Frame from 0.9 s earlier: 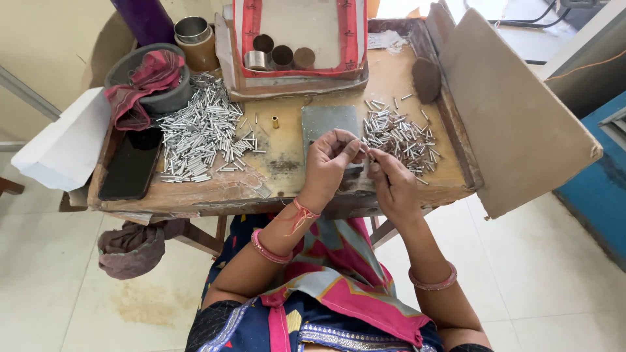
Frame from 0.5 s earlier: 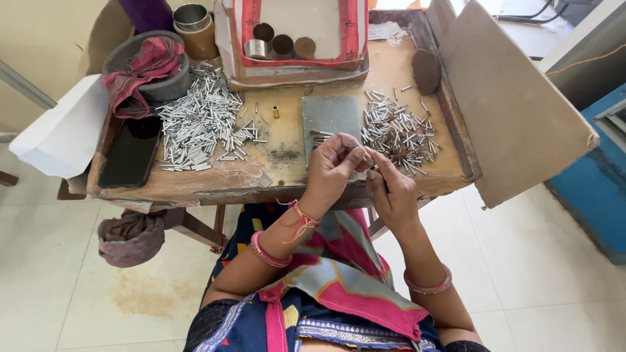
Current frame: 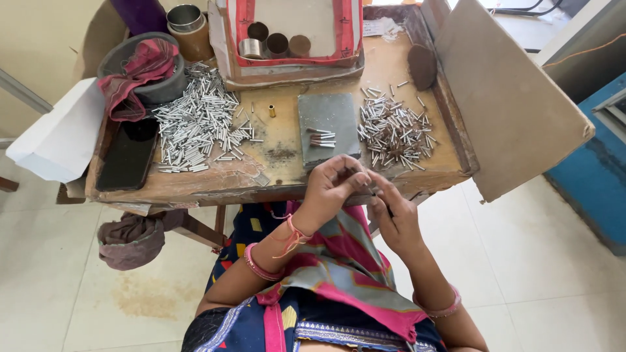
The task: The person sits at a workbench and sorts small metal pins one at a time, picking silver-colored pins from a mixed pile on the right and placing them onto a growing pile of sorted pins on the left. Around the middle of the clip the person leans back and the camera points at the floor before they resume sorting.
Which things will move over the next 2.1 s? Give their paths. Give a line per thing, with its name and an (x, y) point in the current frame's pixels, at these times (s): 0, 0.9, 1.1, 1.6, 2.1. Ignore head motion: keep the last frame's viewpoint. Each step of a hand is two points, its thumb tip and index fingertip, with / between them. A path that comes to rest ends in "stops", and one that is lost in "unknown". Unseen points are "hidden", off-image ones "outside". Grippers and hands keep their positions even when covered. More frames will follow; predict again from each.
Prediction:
small silver metal pin: (373, 188) (381, 202) (376, 207) (377, 204) (380, 203)
small bunch of dark-tipped pins: (388, 207) (400, 217) (395, 227) (396, 221) (401, 220)
left hand: (364, 177)/(362, 175) (376, 197)/(376, 191) stops
right hand: (376, 197)/(373, 172) (383, 206)/(385, 204) (381, 212)/(383, 208) (378, 213)/(381, 210) (382, 209)/(385, 208)

